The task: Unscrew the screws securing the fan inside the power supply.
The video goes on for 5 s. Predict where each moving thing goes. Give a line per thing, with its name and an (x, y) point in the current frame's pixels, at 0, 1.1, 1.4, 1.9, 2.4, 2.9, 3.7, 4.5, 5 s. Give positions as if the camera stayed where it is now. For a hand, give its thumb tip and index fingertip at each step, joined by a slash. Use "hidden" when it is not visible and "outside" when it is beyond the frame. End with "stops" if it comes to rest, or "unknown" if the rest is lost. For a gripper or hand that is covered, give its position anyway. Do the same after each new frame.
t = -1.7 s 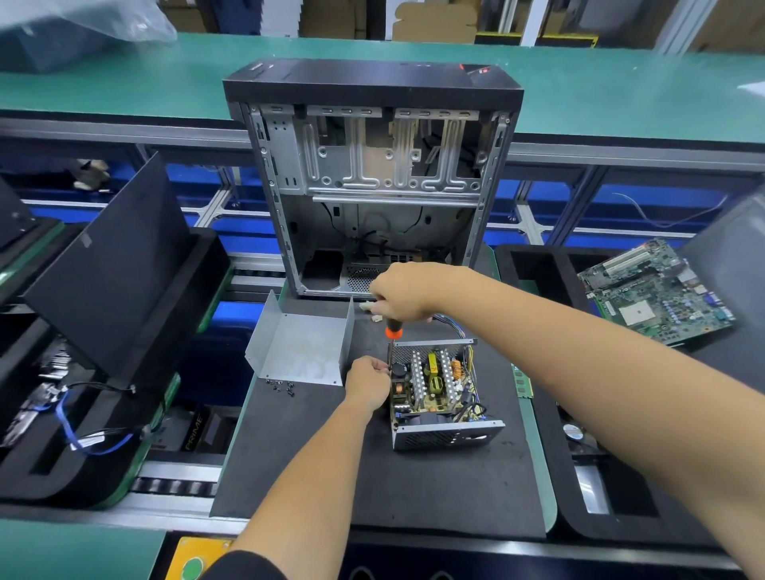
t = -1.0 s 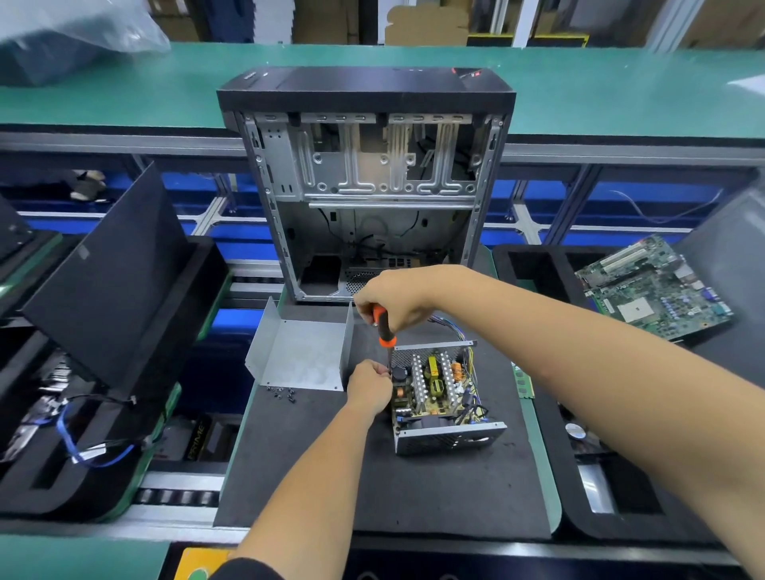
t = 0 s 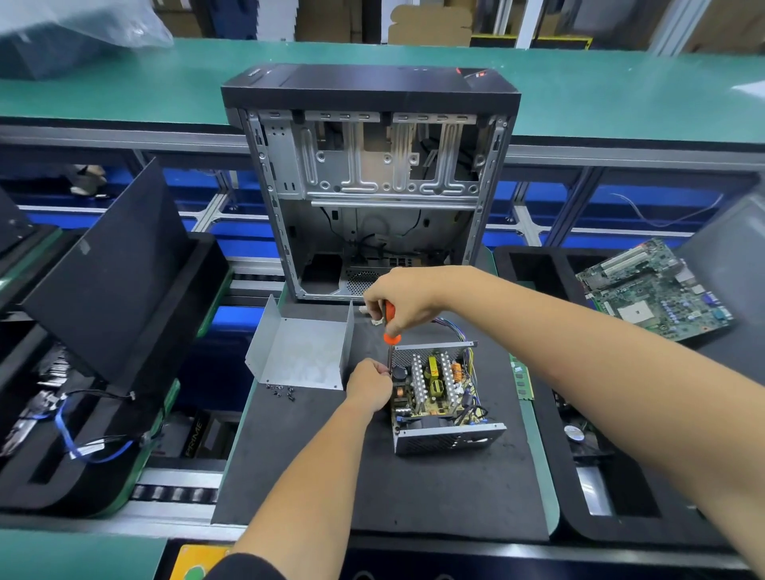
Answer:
orange and black screwdriver: (392, 336) (394, 329) (393, 330) (391, 332) (384, 335) (328, 304) (325, 320) (405, 257) (518, 293)
left hand: (380, 374)/(386, 371) (378, 373)/(380, 369) (382, 378)/(386, 369) (385, 377)/(389, 375) (373, 386)/(385, 384) (285, 394)/(289, 396) (297, 393)/(304, 394) (408, 325)/(404, 339) (484, 331)/(458, 335)
right hand: (387, 326)/(383, 316) (394, 317)/(387, 308) (393, 318)/(388, 307) (390, 320)/(388, 308) (377, 313)/(380, 306) (337, 271)/(341, 271) (327, 292)/(333, 294) (401, 225)/(410, 237) (520, 275)/(531, 277)

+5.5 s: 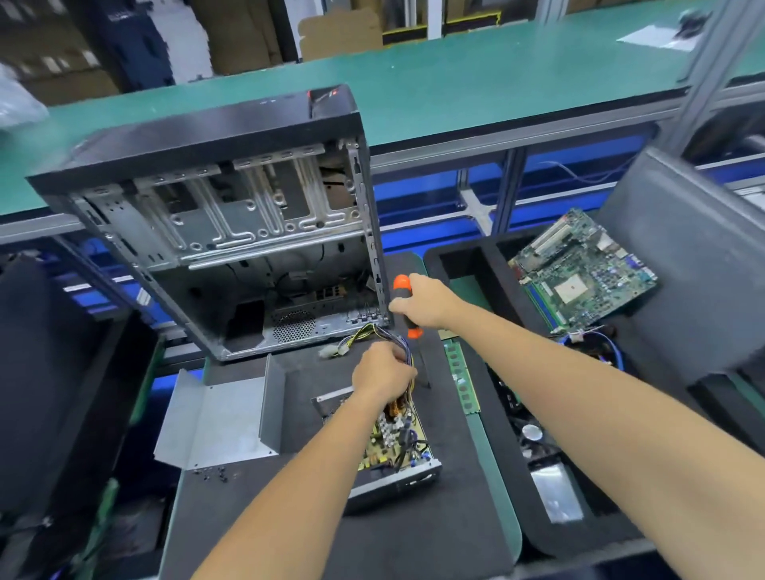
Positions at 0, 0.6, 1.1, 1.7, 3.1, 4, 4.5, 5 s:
orange and black screwdriver: (414, 331) (436, 337) (406, 349) (355, 353) (397, 361) (398, 364) stops
power supply cable bundle with white connectors: (373, 331) (395, 332) (333, 337) (296, 377) (302, 377) stops
left hand: (414, 367)/(407, 368) (402, 373)/(410, 375) (377, 375)/(373, 375) (383, 408)/(382, 398) (395, 392)/(385, 400) stops
right hand: (391, 304)/(410, 300) (368, 326)/(402, 326) (360, 369)/(369, 368) (307, 364)/(325, 348) (383, 332)/(397, 336) (384, 336)/(400, 342) (387, 335)/(401, 340) (387, 354)/(394, 357)

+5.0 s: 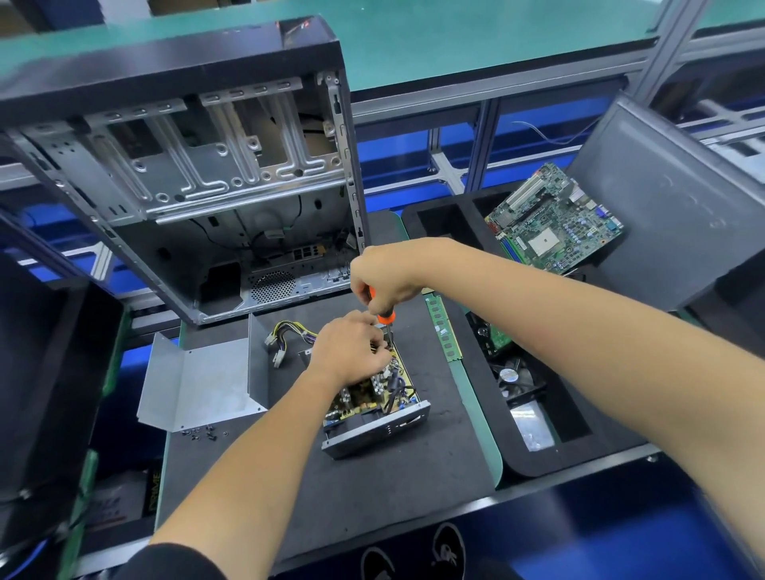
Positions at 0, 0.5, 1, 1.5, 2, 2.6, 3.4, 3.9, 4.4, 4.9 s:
right hand: (374, 303)/(381, 305) (368, 291)/(389, 289) (376, 287)/(399, 284) stops

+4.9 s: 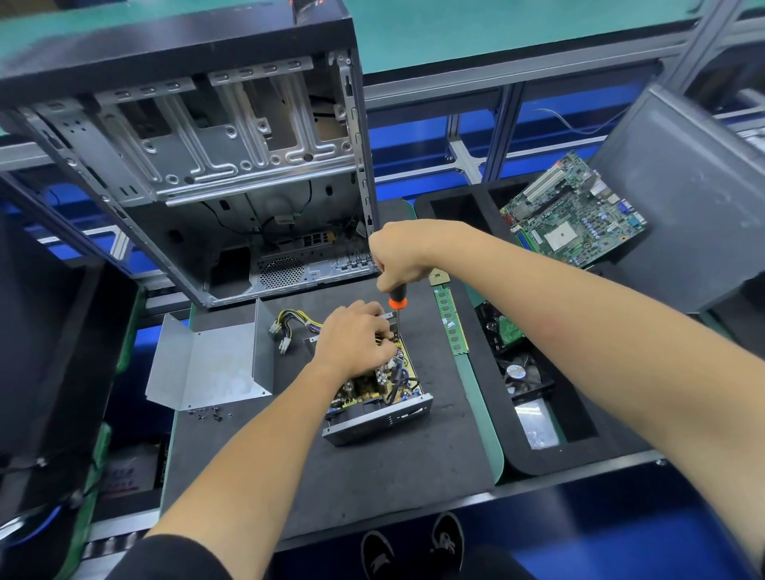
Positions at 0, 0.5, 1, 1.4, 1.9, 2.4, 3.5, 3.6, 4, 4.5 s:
left hand: (387, 338)/(387, 339) (387, 337)/(387, 339) (390, 332)/(381, 343) (387, 328)/(384, 342) stops
right hand: (385, 281)/(408, 275) (385, 279)/(409, 273) (375, 294)/(392, 278) (381, 285)/(398, 272) (380, 285)/(400, 272) (383, 287)/(401, 276) stops

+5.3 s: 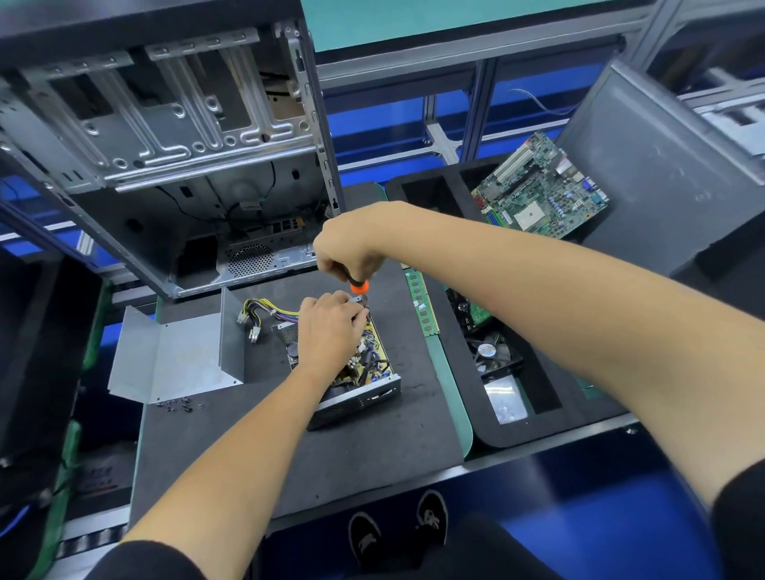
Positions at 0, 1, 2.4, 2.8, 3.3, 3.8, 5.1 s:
right hand: (364, 271)/(356, 274) (347, 284)/(353, 268) (323, 255)/(354, 255) (362, 270)/(342, 262) (323, 264)/(359, 261) (354, 280)/(349, 265) (338, 252)/(354, 252)

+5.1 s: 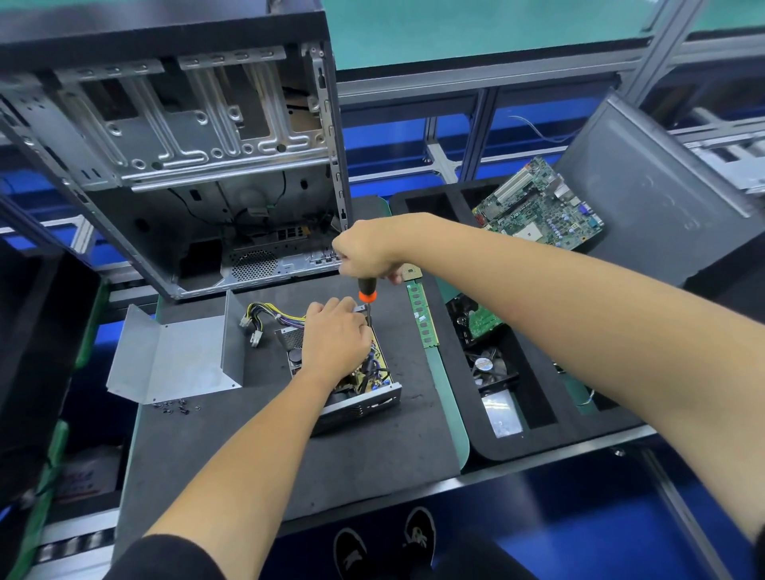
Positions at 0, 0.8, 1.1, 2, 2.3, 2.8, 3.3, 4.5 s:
orange and black screwdriver: (367, 294) (362, 293) (366, 295) (362, 294) (365, 293) (366, 293) (372, 295) (383, 279)
left hand: (359, 319)/(353, 334) (358, 321)/(355, 333) (358, 325)/(354, 332) (357, 324)/(354, 333) (357, 323)/(353, 333) (358, 321)/(352, 335) (356, 324)/(350, 336) (376, 336)/(365, 327)
right hand: (346, 260)/(361, 261) (362, 272)/(346, 267) (347, 264)/(365, 265) (363, 279)/(345, 267) (349, 257)/(359, 262) (351, 259)/(359, 259) (362, 265)/(373, 267) (371, 247)/(387, 250)

